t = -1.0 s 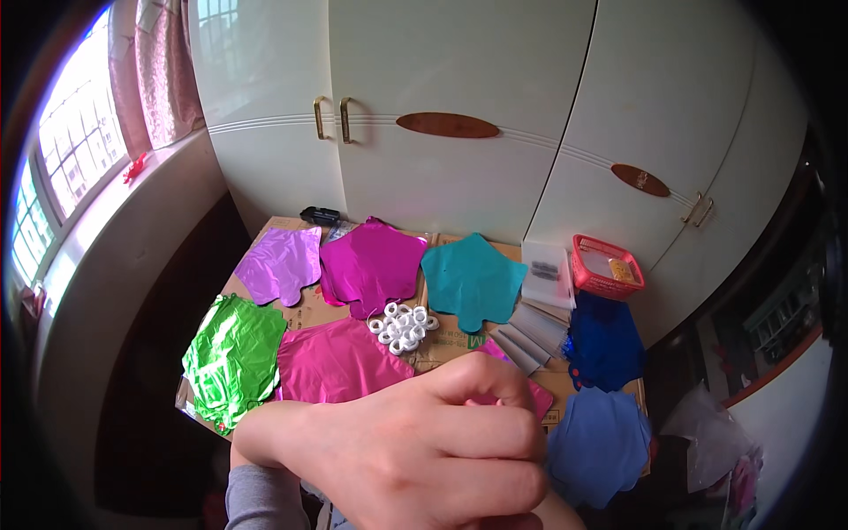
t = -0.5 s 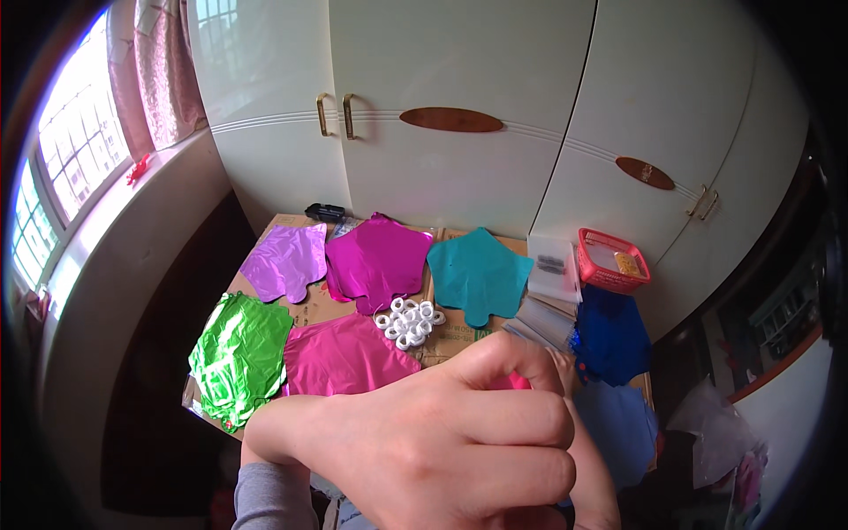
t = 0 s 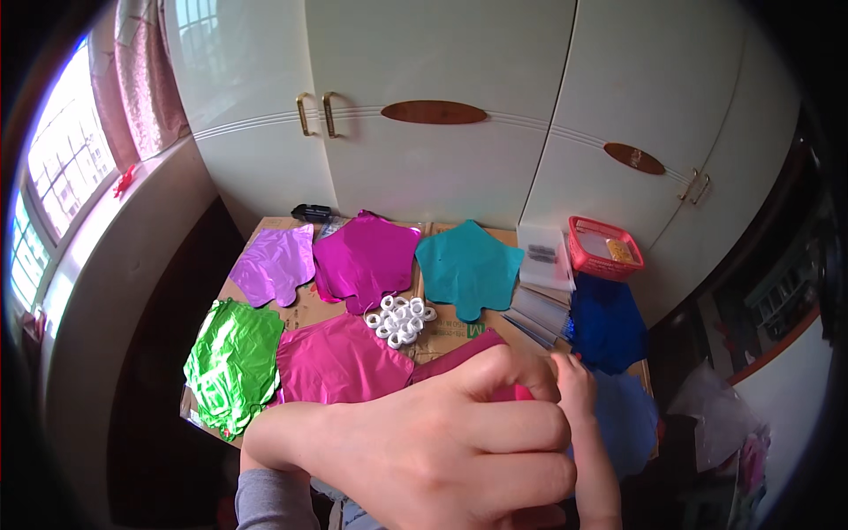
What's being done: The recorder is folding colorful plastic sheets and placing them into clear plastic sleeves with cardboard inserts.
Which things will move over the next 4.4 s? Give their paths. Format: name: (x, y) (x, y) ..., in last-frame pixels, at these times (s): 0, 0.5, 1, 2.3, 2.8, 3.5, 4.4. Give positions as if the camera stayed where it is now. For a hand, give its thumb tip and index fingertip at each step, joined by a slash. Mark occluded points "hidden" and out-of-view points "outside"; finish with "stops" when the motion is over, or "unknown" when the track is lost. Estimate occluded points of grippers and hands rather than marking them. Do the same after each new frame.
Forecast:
light blue star-shaped foil sheet: (621, 421) (621, 421) (628, 419) (627, 422) (626, 421) (629, 418) (666, 453)
left hand: (524, 513)/(552, 513) (510, 423)/(526, 413) (550, 445)/(565, 436) (558, 440)/(583, 422) (563, 450)/(572, 439) (559, 443)/(573, 410) unknown
right hand: (544, 368)/(556, 358) (557, 461)/(569, 449) (563, 449)/(572, 452) (572, 443)/(578, 447) (589, 437)/(592, 438) (580, 459)/(605, 444) (696, 481)/(693, 473)

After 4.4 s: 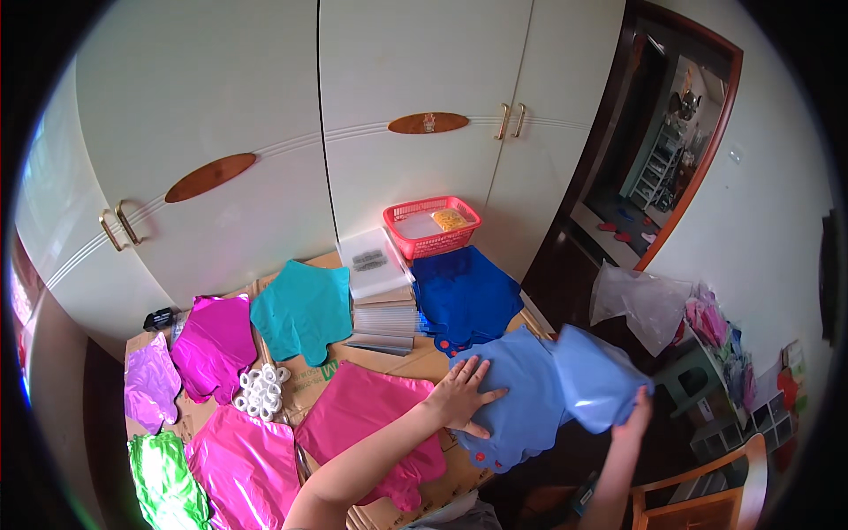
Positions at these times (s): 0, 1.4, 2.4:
light blue star-shaped foil sheet: (596, 378) (474, 284) (474, 284)
dark blue star-shaped foil sheet: (465, 295) (465, 295) (443, 302)
right hand: (646, 384)/(639, 377) (431, 319)/(433, 313) (445, 299)/(448, 301)

